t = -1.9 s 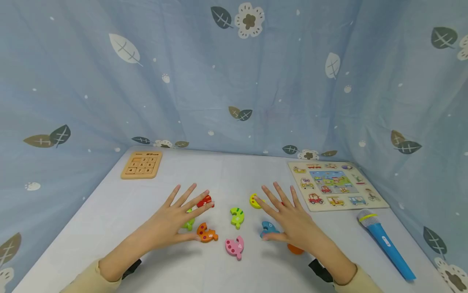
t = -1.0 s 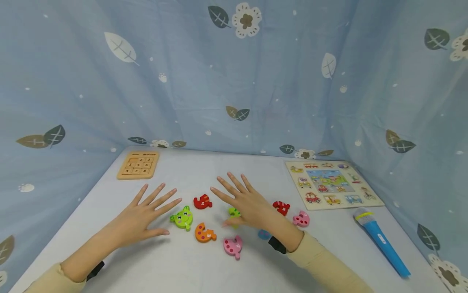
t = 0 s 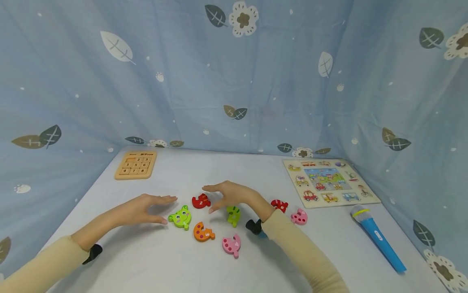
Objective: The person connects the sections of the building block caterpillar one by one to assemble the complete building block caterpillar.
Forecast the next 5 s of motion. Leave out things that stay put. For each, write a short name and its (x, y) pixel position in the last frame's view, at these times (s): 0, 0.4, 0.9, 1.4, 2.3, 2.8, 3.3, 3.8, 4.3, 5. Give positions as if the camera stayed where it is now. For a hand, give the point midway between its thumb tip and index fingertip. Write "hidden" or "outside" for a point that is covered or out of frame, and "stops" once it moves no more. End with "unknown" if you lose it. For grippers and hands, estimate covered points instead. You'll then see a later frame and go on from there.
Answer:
red caterpillar block number 2: (201, 201) (201, 201) (200, 201) (199, 201) (199, 202) (195, 211) (191, 216) stops
left hand: (169, 213) (172, 216) (176, 218) (180, 219) (176, 215) (176, 212) stops
right hand: (203, 202) (202, 200) (198, 203) (196, 205) (196, 204) (191, 213) (188, 218) stops

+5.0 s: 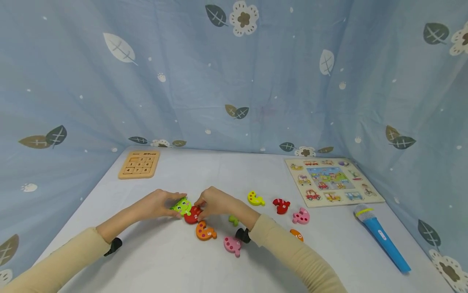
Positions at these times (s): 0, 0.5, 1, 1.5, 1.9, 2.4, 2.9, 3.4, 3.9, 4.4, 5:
orange dotted caterpillar block: (205, 231) (205, 231) (205, 231) (205, 231) (205, 231) (205, 232) (205, 232) (208, 230) (213, 224) stops
right hand: (192, 216) (192, 217) (193, 217) (201, 221) (206, 229) (207, 237) (206, 238) (211, 233) (214, 224) (215, 221) (212, 226)

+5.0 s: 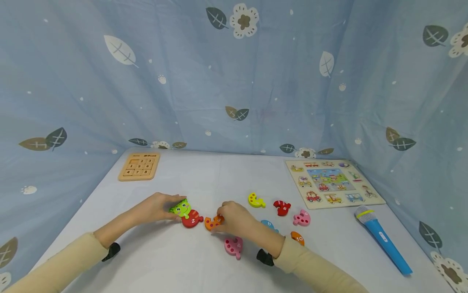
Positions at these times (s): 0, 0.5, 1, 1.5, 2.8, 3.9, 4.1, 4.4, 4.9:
orange dotted caterpillar block: (214, 223) (211, 223) (211, 223) (212, 222) (206, 221) stops
right hand: (212, 228) (210, 228) (209, 226) (210, 224) (199, 222) (196, 223) (196, 223) (198, 223) (209, 227)

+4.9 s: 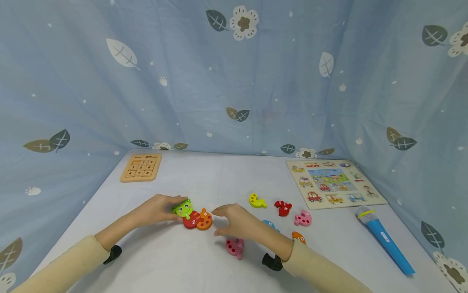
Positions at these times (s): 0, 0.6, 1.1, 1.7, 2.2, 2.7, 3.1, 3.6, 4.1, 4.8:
pink dotted caterpillar block: (235, 247) (235, 247) (235, 246) (231, 246) (226, 241) (224, 237) (225, 237) (225, 236) (226, 234) (223, 219)
right hand: (210, 227) (231, 239) (237, 251) (229, 253) (223, 244) (220, 241) (217, 242) (217, 241) (218, 238) (216, 222)

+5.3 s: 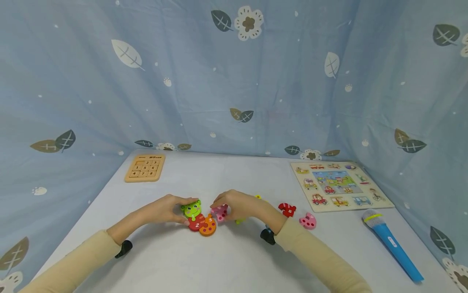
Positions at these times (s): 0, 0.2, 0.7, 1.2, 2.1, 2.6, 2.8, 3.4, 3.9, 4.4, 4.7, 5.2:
green striped caterpillar block: (240, 221) (240, 221) (240, 221) (240, 221) (240, 221) (240, 221) (240, 221) (240, 221) (243, 213) (241, 212) (241, 211) (236, 206)
right hand: (214, 217) (212, 216) (210, 217) (208, 219) (210, 217) (218, 215) (224, 215) (236, 213) (237, 217) (235, 217) (234, 216) (229, 210)

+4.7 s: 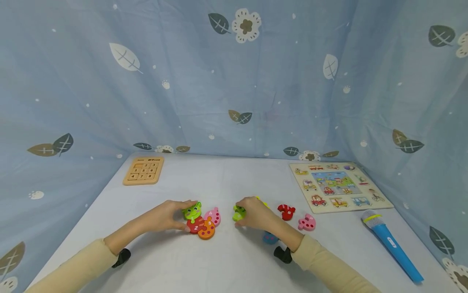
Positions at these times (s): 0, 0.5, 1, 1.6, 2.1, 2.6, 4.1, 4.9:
green striped caterpillar block: (239, 213) (234, 208) (228, 208) (225, 207) stops
right hand: (233, 218) (228, 212) (223, 213) (220, 212) (217, 212) (216, 213) (233, 209) (260, 209)

